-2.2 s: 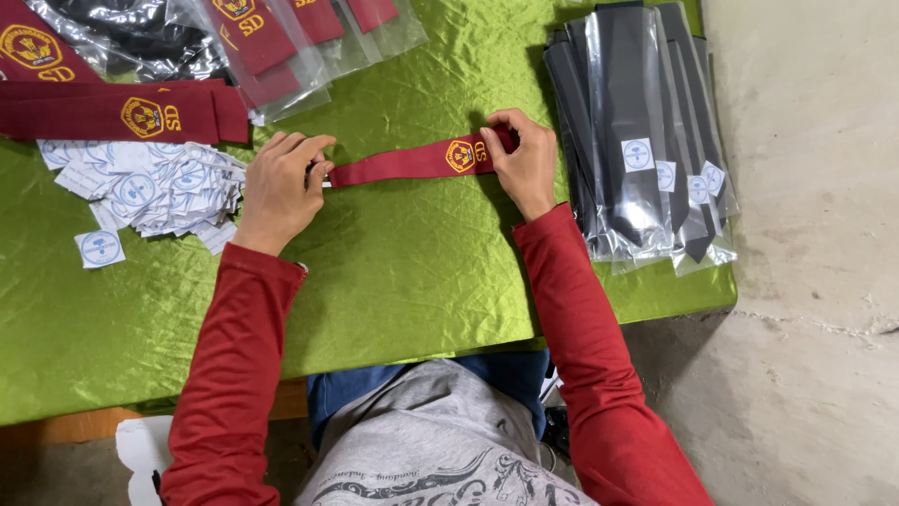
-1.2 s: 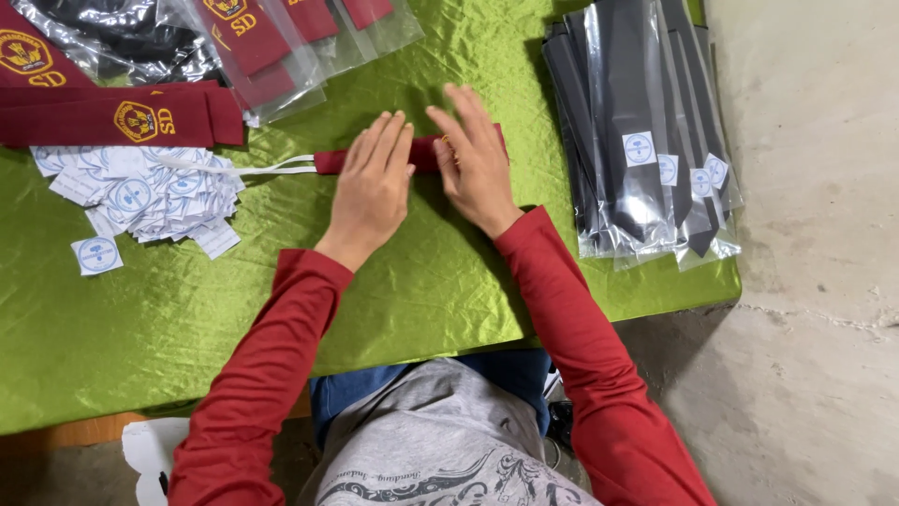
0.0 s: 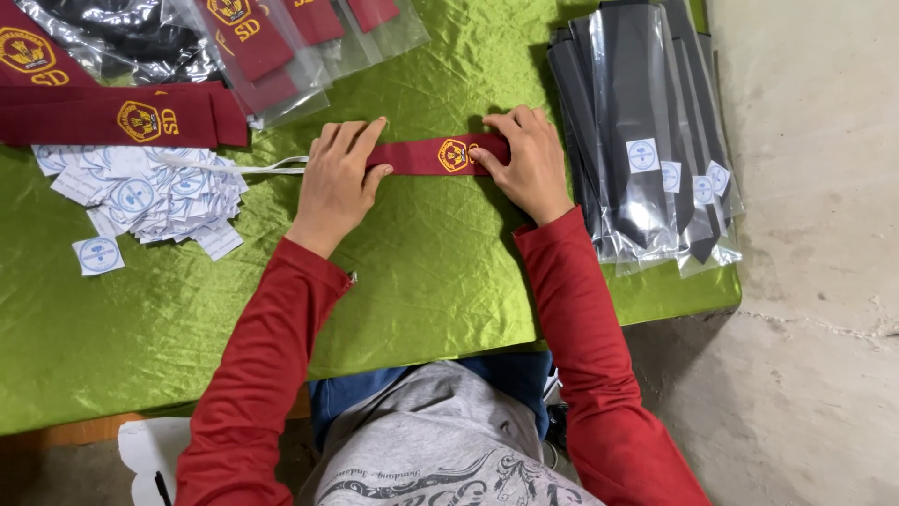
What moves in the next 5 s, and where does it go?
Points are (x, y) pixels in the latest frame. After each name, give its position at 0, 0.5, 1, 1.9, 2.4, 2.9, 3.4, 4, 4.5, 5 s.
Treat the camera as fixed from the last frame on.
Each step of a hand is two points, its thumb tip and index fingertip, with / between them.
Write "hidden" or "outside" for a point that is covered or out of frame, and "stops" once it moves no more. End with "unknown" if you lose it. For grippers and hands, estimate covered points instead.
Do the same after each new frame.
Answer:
red school tie with yellow emblem: (417, 157) (419, 151) (428, 159) (421, 155) (421, 166) (397, 153) (419, 168) (429, 179) (420, 190) (426, 204)
left hand: (388, 167)/(380, 120) (368, 160)/(362, 152) (385, 186)/(415, 147) (398, 167)/(392, 136) (396, 148)/(406, 154) (367, 117)/(356, 63) (408, 113)/(423, 110) (433, 181)/(445, 203) (422, 207)/(424, 190) (422, 209)/(405, 184)
right hand: (472, 152)/(486, 125) (483, 146)/(489, 140) (513, 140)/(479, 138) (461, 153)/(483, 134) (457, 166)/(457, 145) (444, 164)/(430, 149) (414, 134)/(422, 95) (459, 82)/(462, 87) (445, 100)/(447, 101) (442, 108)/(443, 102)

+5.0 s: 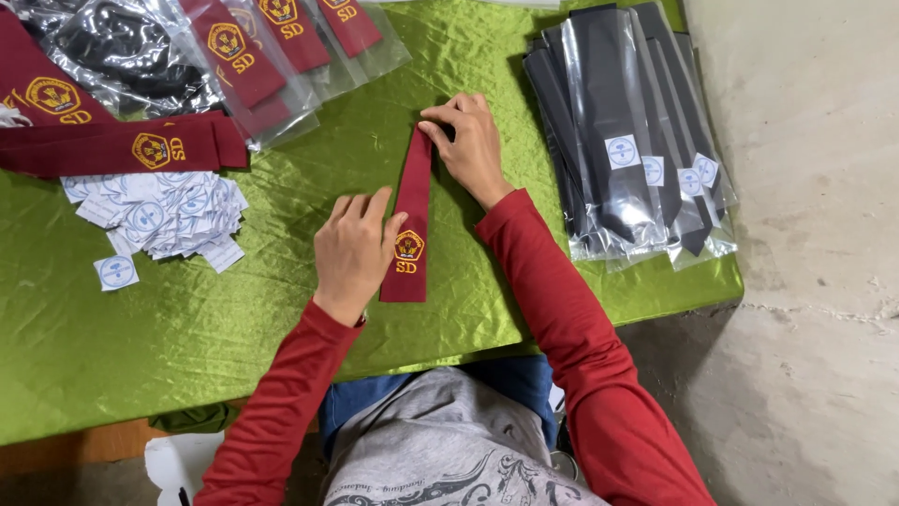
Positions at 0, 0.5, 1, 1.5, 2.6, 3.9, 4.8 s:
red school tie with yellow emblem: (413, 211) (423, 215) (423, 215) (423, 215) (443, 202) (391, 173) (406, 138)
left hand: (407, 215)/(390, 193) (454, 254)/(433, 195) (454, 254)/(434, 197) (459, 360)/(451, 288) (469, 255)/(465, 212) (364, 104)/(365, 97) (366, 138)/(373, 145)
right hand: (424, 121)/(425, 115) (407, 195)/(398, 155) (414, 181)/(400, 149) (417, 145)/(404, 112) (433, 135)/(445, 125) (378, 184)/(375, 108) (413, 152)/(420, 94)

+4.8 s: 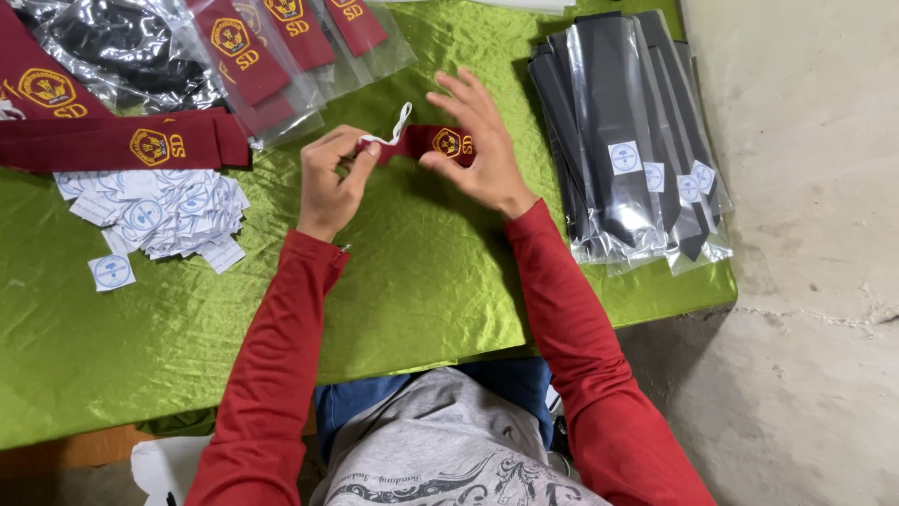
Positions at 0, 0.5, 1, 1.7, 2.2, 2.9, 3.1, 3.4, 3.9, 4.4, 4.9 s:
red school tie with yellow emblem: (413, 142) (420, 159) (421, 160) (407, 167) (406, 170) (415, 169) stops
left hand: (373, 142)/(380, 149) (346, 138)/(354, 161) (327, 159)/(340, 163) (352, 187)/(356, 180) (350, 182)/(349, 174) (371, 186)/(368, 161) (396, 208)/(387, 161) (394, 201)/(382, 156) (252, 162)/(257, 143) (260, 159)/(267, 144) (357, 179)/(337, 159)
right hand: (421, 156)/(429, 99) (445, 172)/(442, 163) (479, 166)/(470, 160) (414, 141)/(406, 115) (442, 166)/(442, 159) (419, 181)/(411, 139) (389, 207)/(396, 154) (462, 165)/(478, 128) (534, 119)/(519, 117) (514, 125)/(510, 122) (436, 171)/(432, 160)

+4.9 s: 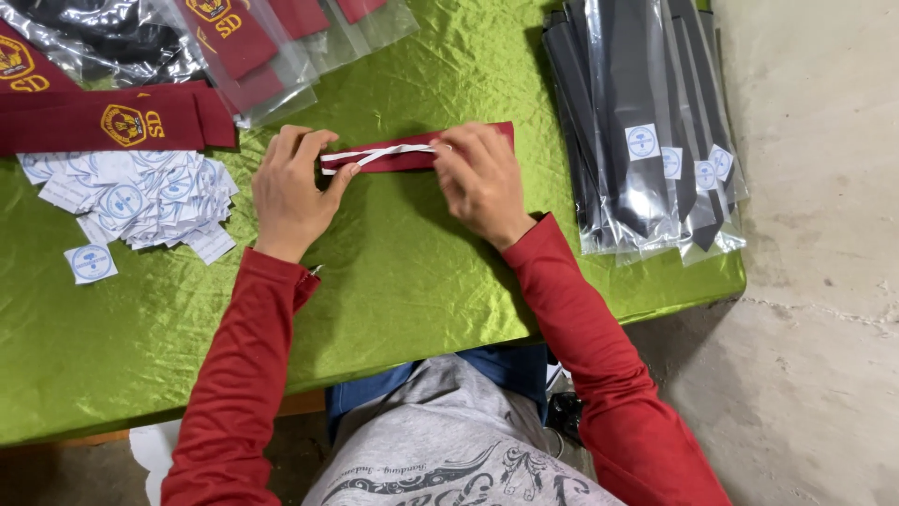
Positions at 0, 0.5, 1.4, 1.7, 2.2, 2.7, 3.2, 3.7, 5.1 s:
red school tie with yellow emblem: (417, 152) (418, 148) (437, 172) (448, 181) (431, 191) stops
left hand: (351, 164)/(329, 142) (350, 170)/(341, 136) (438, 191)/(446, 207) (454, 206)/(461, 221) (429, 205)/(403, 225) (435, 209)/(439, 214) (421, 205)/(415, 208) (420, 215)/(417, 219) (378, 106)/(385, 119)
right hand: (438, 157)/(433, 145) (366, 188)/(357, 153) (431, 98)/(432, 122) (438, 92)/(432, 104) (432, 86)/(408, 86) (433, 83)/(441, 119) (407, 118)/(425, 103) (418, 93)/(419, 104) (458, 17)/(464, 15)

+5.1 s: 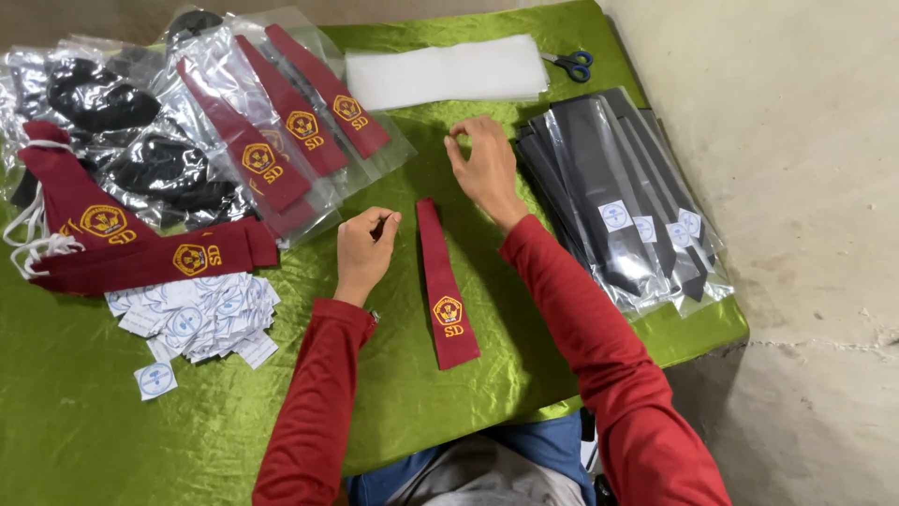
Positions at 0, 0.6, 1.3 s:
clear plastic sleeve: (445, 73) (446, 75) (432, 154)
left hand: (392, 216)/(398, 226) (393, 217)/(397, 226) (387, 196)/(392, 189)
right hand: (448, 143)/(452, 140) (456, 109)/(454, 109) (437, 96)/(429, 104)

